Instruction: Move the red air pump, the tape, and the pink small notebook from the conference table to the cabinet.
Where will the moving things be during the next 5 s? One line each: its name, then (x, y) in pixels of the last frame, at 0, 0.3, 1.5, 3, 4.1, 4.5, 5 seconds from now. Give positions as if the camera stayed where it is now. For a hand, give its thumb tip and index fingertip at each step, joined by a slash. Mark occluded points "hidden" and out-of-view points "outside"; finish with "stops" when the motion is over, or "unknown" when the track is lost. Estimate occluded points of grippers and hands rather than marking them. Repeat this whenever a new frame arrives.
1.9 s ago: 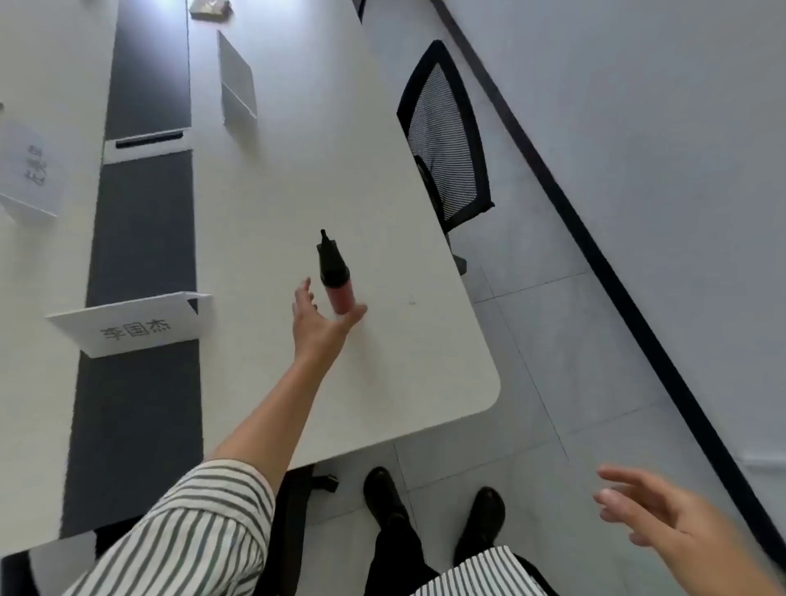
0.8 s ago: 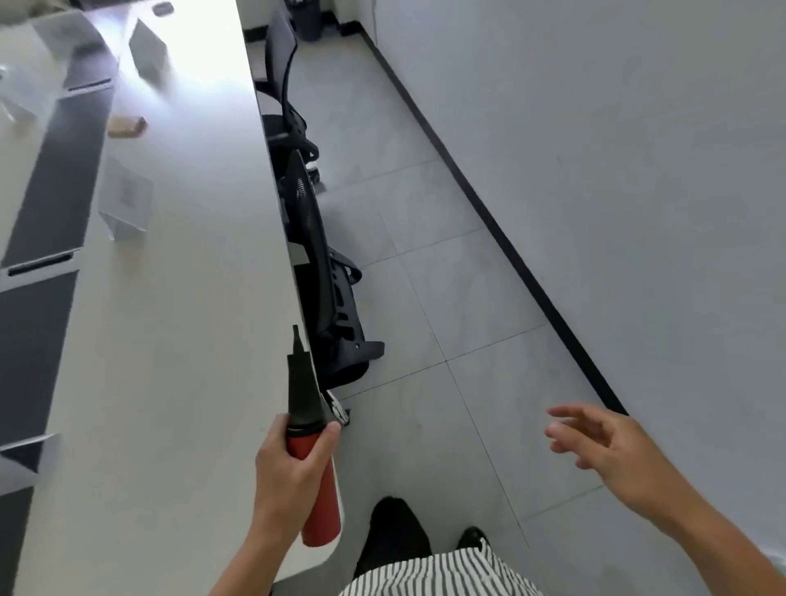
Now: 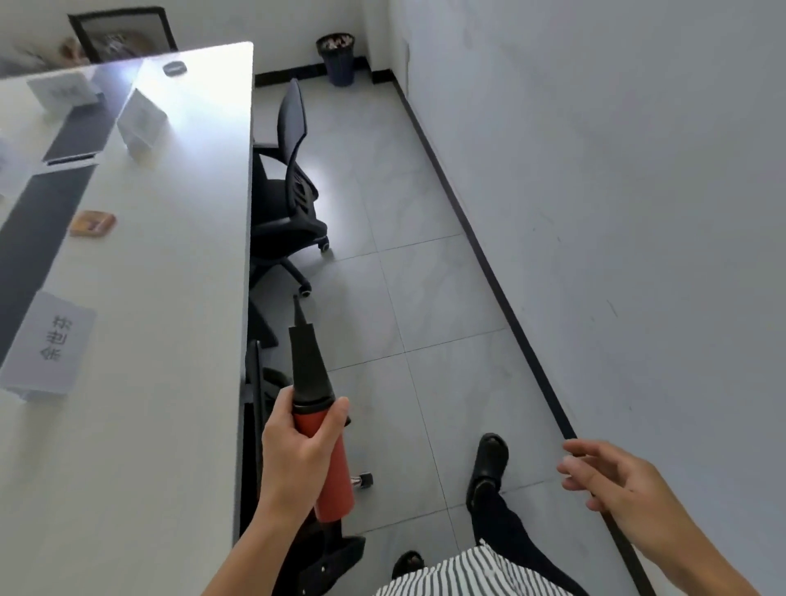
red and black air pump: (314, 409) (309, 312) (110, 248) (42, 260) (213, 104) (272, 43) (295, 10)
small pink spiral notebook: (92, 224) (92, 224) (92, 224) (108, 208) (330, 105) (381, 82) (383, 18)
left hand: (347, 404)/(331, 407) (334, 301)/(319, 309) (123, 247)/(114, 247) (57, 252)/(50, 263) (228, 108)/(219, 105) (285, 47)/(278, 44) (307, 13)/(301, 13)
right hand: (565, 464)/(559, 450) (512, 283)/(506, 280) (201, 172)/(195, 173) (110, 214)/(99, 211) (320, 96)/(318, 96) (379, 70)/(377, 75) (377, 8)/(376, 12)

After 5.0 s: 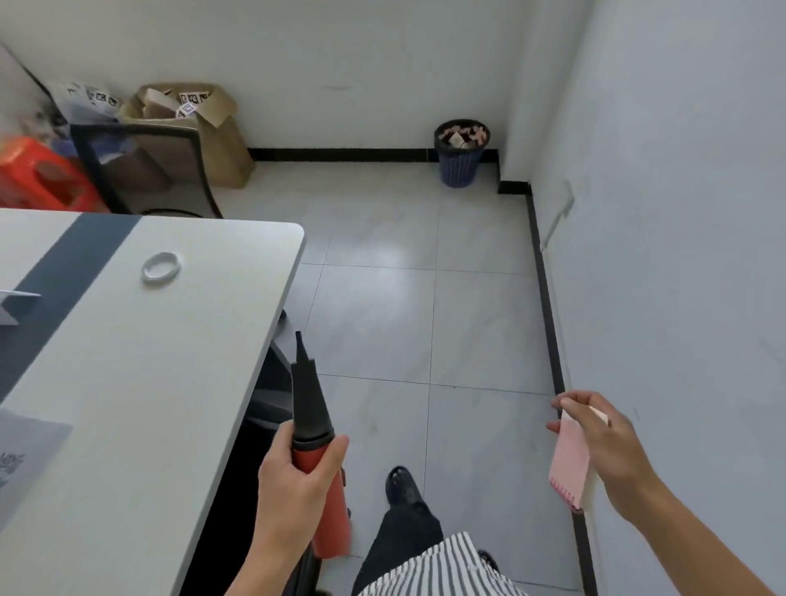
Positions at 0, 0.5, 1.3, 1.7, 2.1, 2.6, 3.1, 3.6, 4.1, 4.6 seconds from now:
red and black air pump: (314, 445) (259, 253) (184, 259) (142, 293) (134, 296) (151, 244) (369, 231) (548, 276) (648, 494) outside
small pink spiral notebook: (574, 460) (408, 210) (215, 140) (167, 208) (150, 206) (170, 160) (271, 145) (371, 216) (400, 406) outside
white tape roll: (161, 267) (161, 267) (161, 267) (161, 267) (149, 261) (157, 215) (269, 212) (367, 287) (397, 484) outside
left hand: (348, 443)/(330, 444) (284, 248)/(267, 249) (194, 249)/(188, 251) (150, 282)/(144, 286) (140, 284)/(135, 290) (154, 234)/(150, 239) (353, 231)/(359, 233) (523, 283)/(541, 280) (611, 496)/(642, 506) outside
right hand: (560, 399)/(555, 407) (417, 227)/(419, 234) (201, 187)/(205, 185) (166, 265)/(161, 267) (163, 262)/(167, 261) (155, 210)/(156, 211) (271, 213)/(273, 204) (370, 289)/(369, 282) (407, 490)/(391, 460) outside

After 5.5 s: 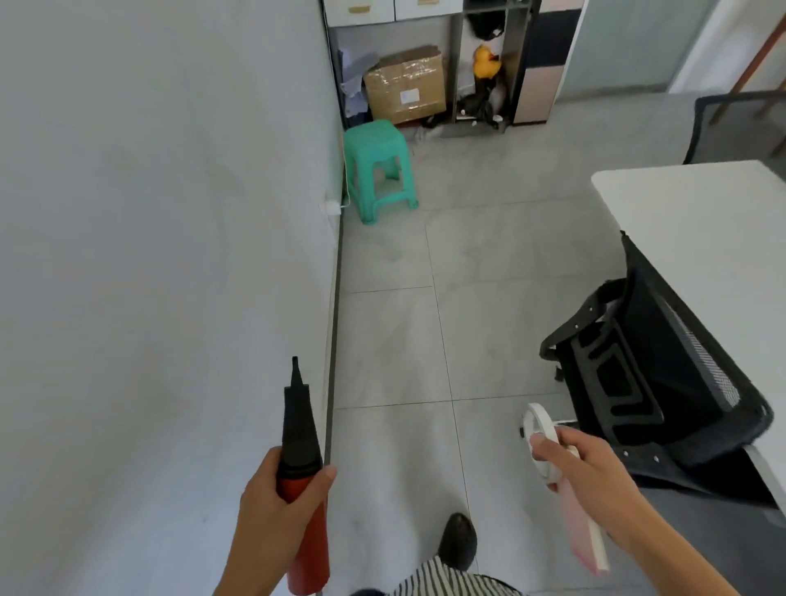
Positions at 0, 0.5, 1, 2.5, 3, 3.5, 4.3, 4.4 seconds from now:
red and black air pump: (301, 476) (316, 235) (370, 125) (421, 2) outside outside outside outside
small pink spiral notebook: (582, 526) (477, 258) (490, 157) outside outside outside outside outside
white tape roll: (542, 441) (455, 223) (480, 136) outside outside outside outside outside
left hand: (331, 468)/(310, 458) (334, 232)/(323, 226) (383, 120)/(375, 120) (430, 1)/(424, 0) outside outside outside outside
right hand: (530, 445)/(546, 470) (447, 218)/(456, 234) (477, 130)/(480, 141) outside outside outside outside outside

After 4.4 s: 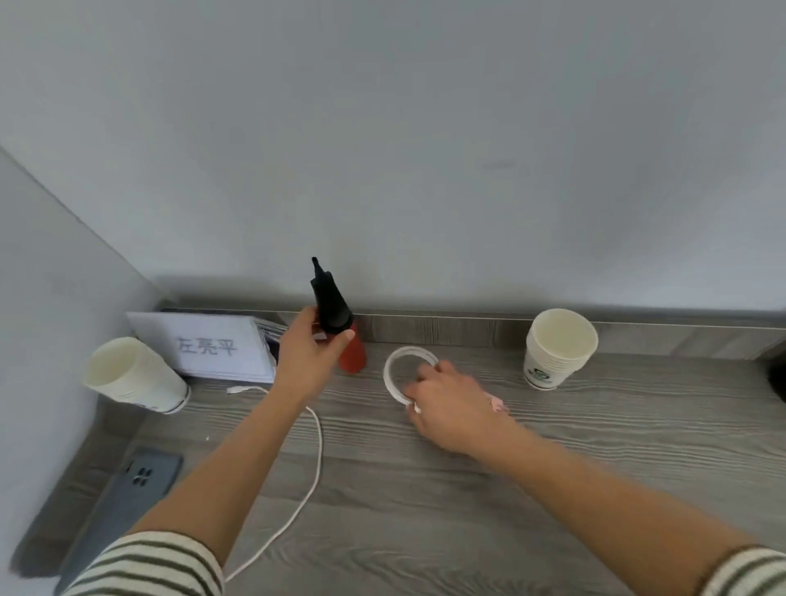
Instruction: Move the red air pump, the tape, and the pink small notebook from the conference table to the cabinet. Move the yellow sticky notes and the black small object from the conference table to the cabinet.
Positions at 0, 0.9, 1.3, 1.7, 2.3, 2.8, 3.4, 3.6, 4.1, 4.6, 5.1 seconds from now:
small pink spiral notebook: (494, 403) (472, 382) (475, 368) (478, 374) (478, 374) hidden hidden hidden hidden hidden hidden
white tape roll: (411, 375) (396, 367) (400, 367) (403, 369) (403, 369) hidden hidden hidden hidden hidden hidden
left hand: (350, 331)/(334, 308) (385, 423)/(387, 390) (395, 424)/(393, 380) (426, 482)/(430, 469) outside outside unknown
right hand: (408, 401)/(408, 391) (439, 430)/(454, 405) (440, 417)/(450, 374) (524, 527)/(520, 515) outside unknown

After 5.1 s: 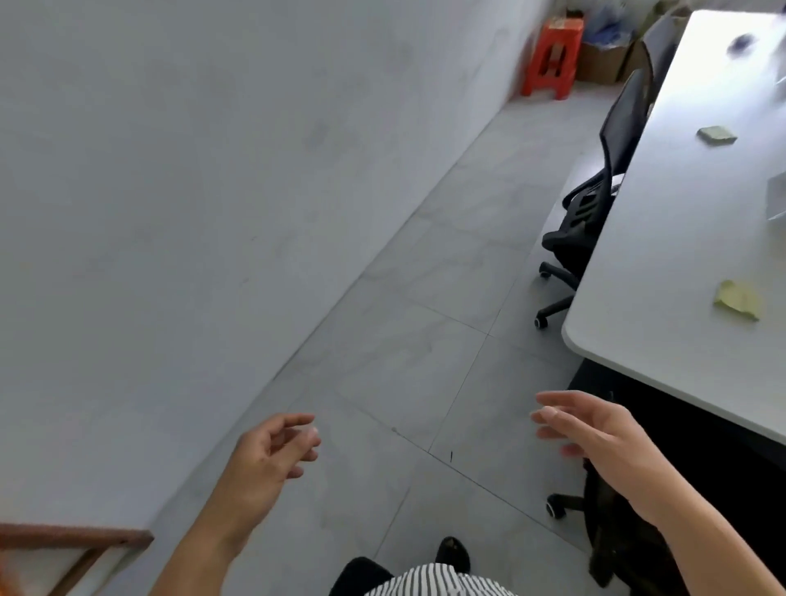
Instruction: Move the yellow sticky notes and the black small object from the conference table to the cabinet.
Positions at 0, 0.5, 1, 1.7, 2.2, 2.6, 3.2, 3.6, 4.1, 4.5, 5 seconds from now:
creased yellow sticky note pad: (738, 299) (738, 299) (738, 299) (738, 299) (738, 299) (738, 293) (666, 105) (566, 74) (509, 55) (529, 26) (554, 14)
left hand: (310, 435)/(315, 425) (352, 244)/(357, 243) (465, 171)/(469, 171) (582, 124)/(587, 125) (636, 132)/(644, 133) (633, 142)/(640, 143) (656, 98)/(653, 114) (555, 81)/(566, 79) (502, 62)/(508, 64) (517, 37)/(525, 33) (548, 19)/(557, 9)
right hand: (543, 412)/(534, 400) (523, 279)/(518, 275) (578, 218)/(576, 217) (654, 185)/(656, 187) (709, 253)/(726, 268) (717, 284)/(756, 301) (639, 110)/(673, 108) (576, 78)/(582, 77) (511, 59)/(510, 66) (531, 27)/(529, 39) (553, 29)/(558, 26)

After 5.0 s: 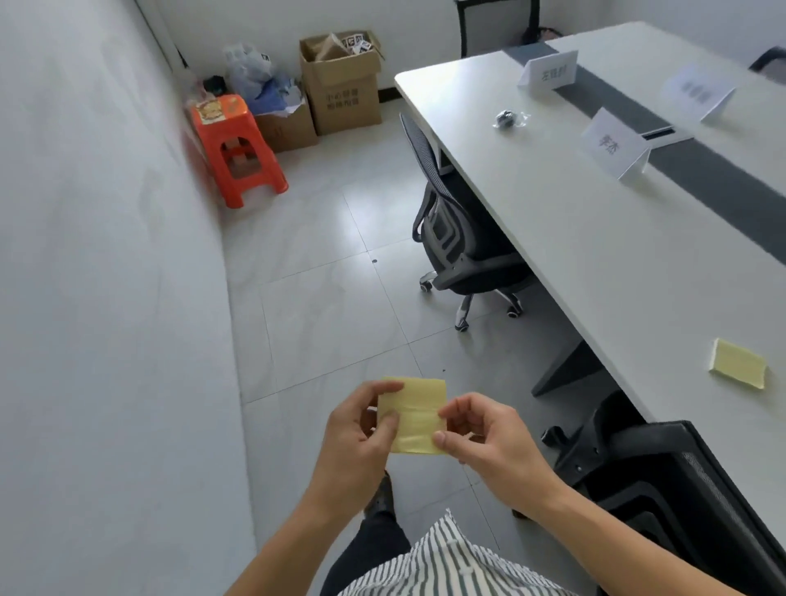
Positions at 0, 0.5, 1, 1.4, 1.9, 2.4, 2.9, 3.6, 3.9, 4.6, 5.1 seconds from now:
creased yellow sticky note pad: (411, 415) (435, 315) (508, 249) (531, 227) (526, 202) (468, 162) (330, 124) (318, 68) (309, 58) (323, 25) (390, 32)
flat yellow sticky note pad: (738, 364) (738, 364) (738, 364) (731, 356) (658, 299) (536, 149) (366, 144) (351, 74) (334, 60) (334, 36) (384, 35)
left hand: (389, 411)/(406, 391) (448, 277)/(448, 291) (528, 231)/(521, 239) (550, 218)/(545, 223) (539, 186)/(539, 190) (454, 160)/(469, 146) (322, 131)/(325, 111) (312, 82)/(315, 58) (307, 71)/(309, 48) (328, 30)/(332, 24) (393, 30)/(392, 34)
right hand: (431, 438)/(438, 423) (448, 330)/(457, 323) (669, 325)/(679, 328) (694, 345)/(754, 356) (655, 278)/(665, 296) (539, 151)/(537, 131) (367, 129)/(370, 125) (352, 70)/(354, 75) (335, 54)/(331, 65) (331, 32)/(344, 40) (383, 23)/(389, 38)

